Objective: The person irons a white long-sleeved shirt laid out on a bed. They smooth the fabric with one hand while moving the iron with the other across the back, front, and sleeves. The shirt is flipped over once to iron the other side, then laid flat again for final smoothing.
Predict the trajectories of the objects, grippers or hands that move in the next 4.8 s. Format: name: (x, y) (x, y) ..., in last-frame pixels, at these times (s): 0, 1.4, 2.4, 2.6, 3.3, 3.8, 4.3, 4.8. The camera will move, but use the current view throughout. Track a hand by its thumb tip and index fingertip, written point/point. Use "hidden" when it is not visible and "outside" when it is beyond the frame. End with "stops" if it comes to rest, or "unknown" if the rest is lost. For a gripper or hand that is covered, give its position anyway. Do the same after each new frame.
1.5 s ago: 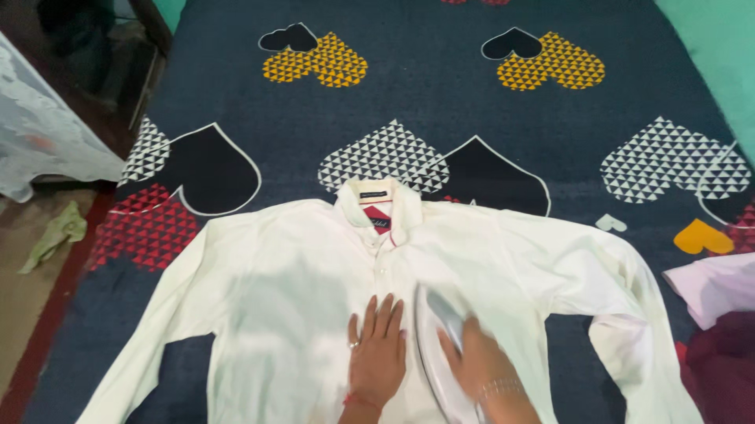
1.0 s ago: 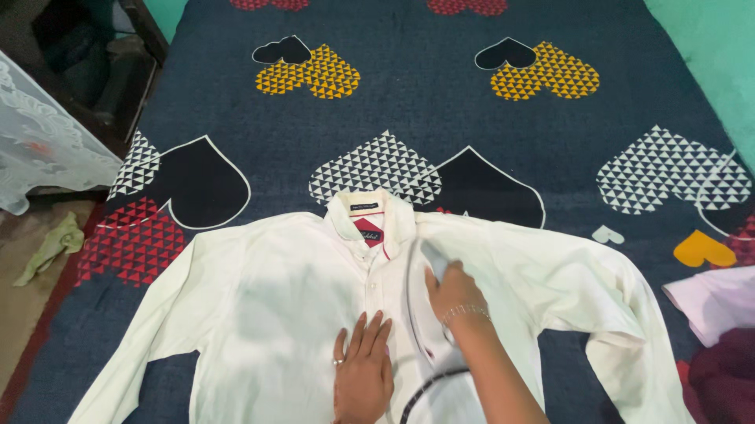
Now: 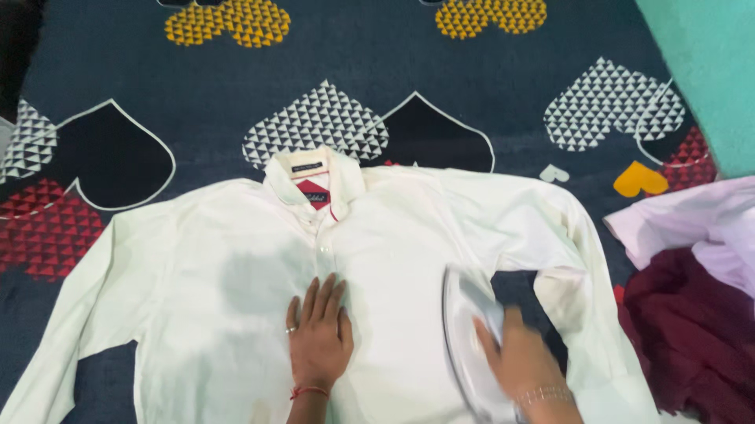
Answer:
white and grey electric iron: (481, 344) outside outside outside outside outside outside outside
left hand: (341, 311)/(341, 283) outside outside outside outside outside outside outside
right hand: (479, 321)/(507, 319) outside/(453, 421) outside outside outside outside outside outside

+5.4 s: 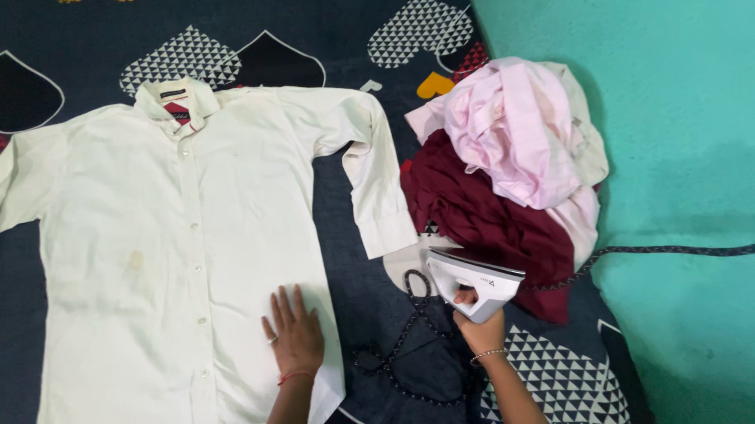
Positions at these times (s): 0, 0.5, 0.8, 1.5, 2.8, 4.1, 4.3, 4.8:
white and grey electric iron: (474, 283) (480, 275) (454, 259) stops
white long-sleeved shirt: (191, 257) (191, 257) (191, 257) (205, 252) (222, 244) (220, 232) (218, 227) (231, 226)
left hand: (315, 310)/(295, 287) (333, 300)/(319, 271) (330, 292)/(317, 264) (315, 221)/(319, 219) (273, 260)/(273, 238) (258, 286)/(230, 261) (240, 295)/(215, 274) (262, 311)/(260, 309)
right hand: (455, 312)/(465, 305) (451, 296)/(479, 303) (405, 296)/(444, 291) (344, 245)/(341, 227) (309, 259)/(327, 247) (297, 246)/(301, 234) (294, 244)/(300, 230) (305, 309)/(319, 299)

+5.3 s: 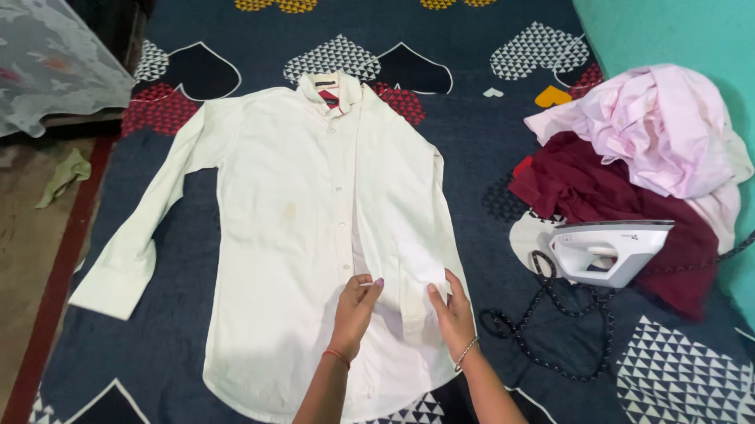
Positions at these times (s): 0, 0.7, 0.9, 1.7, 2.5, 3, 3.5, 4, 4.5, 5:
white long-sleeved shirt: (336, 221) (328, 213) (328, 213) (338, 207) (358, 216) (349, 207) (356, 206) (361, 206) (352, 202) (356, 225)
left hand: (380, 281)/(375, 278) (345, 321)/(345, 310) (305, 297)/(307, 288) (154, 232)/(137, 216) (280, 257)/(265, 244) (262, 192)/(254, 177) (252, 192)/(251, 180) (286, 184)/(277, 163) (254, 284)/(242, 269) (258, 319)/(250, 313)
right hand: (430, 288)/(437, 270) (401, 320)/(418, 289) (367, 286)/(384, 250) (278, 255)/(286, 254) (315, 249)/(321, 251) (321, 244)/(326, 232) (321, 246)/(321, 229) (320, 241)/(322, 222) (300, 233)/(315, 210) (309, 316)/(316, 316)

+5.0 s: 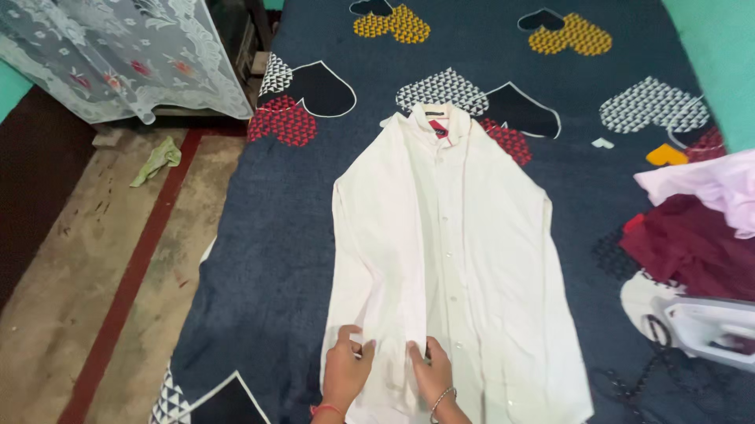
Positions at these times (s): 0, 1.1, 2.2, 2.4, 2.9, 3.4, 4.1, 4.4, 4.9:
white and grey electric iron: (715, 330) (715, 330) (604, 264) (537, 268) (517, 221) (500, 179) (482, 225) (503, 230) (528, 256)
white long-sleeved shirt: (446, 257) (425, 248) stops
left hand: (372, 343)/(361, 335) (473, 301)/(455, 263) (507, 287)/(498, 273) (485, 260)/(474, 238) (471, 269)/(458, 247) (471, 261)/(461, 239) (458, 251)/(454, 222) (458, 251)/(457, 222) (458, 248)/(465, 225)
right hand: (412, 345)/(415, 345) (588, 332)/(623, 309) (610, 256)/(610, 260) (544, 251)/(544, 255) (518, 200)/(524, 211) (495, 154)/(502, 169) (481, 205)/(488, 214) (506, 211)/(517, 219) (530, 240)/(542, 252)

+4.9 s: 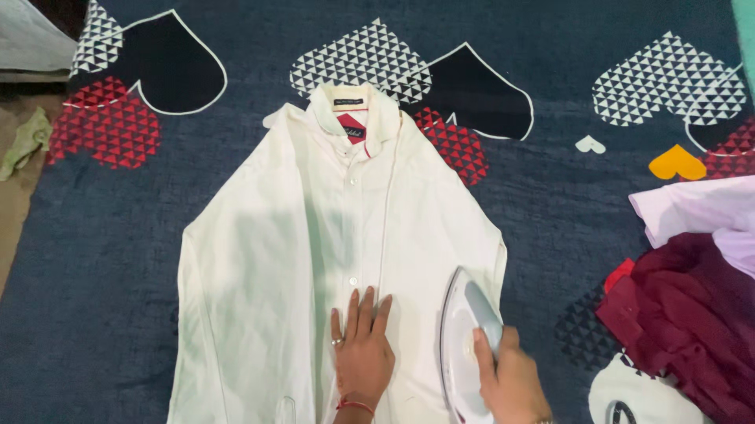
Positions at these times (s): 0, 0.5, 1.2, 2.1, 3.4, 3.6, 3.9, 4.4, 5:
white and grey electric iron: (474, 346) (465, 346) (439, 402) (465, 285) outside outside outside outside outside
left hand: (373, 333)/(385, 296) (394, 338)/(381, 307) (394, 421)/(377, 386) outside/(378, 388) outside/(361, 389) outside outside outside outside
right hand: (477, 330)/(496, 340) (466, 331)/(481, 337) (434, 384)/(449, 371) (455, 250)/(474, 256) outside (469, 380)/(488, 389) outside outside outside

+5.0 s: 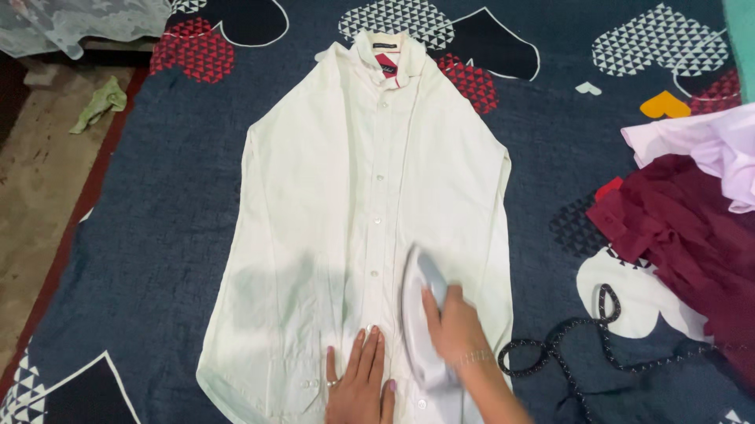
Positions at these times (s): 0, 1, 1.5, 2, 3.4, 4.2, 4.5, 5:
white and grey electric iron: (429, 316) (466, 304) (416, 335) (290, 293) (329, 193) (291, 172) (281, 145) (330, 96)
left hand: (390, 382)/(375, 334) (393, 381)/(383, 331) (323, 346)/(332, 326) (259, 299)/(246, 283) (276, 211)/(281, 184) (260, 200)/(250, 172) (258, 152)/(259, 133) (262, 148)/(270, 135)
right hand: (424, 288)/(446, 297) (463, 271)/(482, 287) (405, 313)/(436, 323) (285, 272)/(314, 281) (326, 163)/(344, 186) (284, 147)/(308, 155) (273, 124)/(294, 139) (324, 66)/(343, 83)

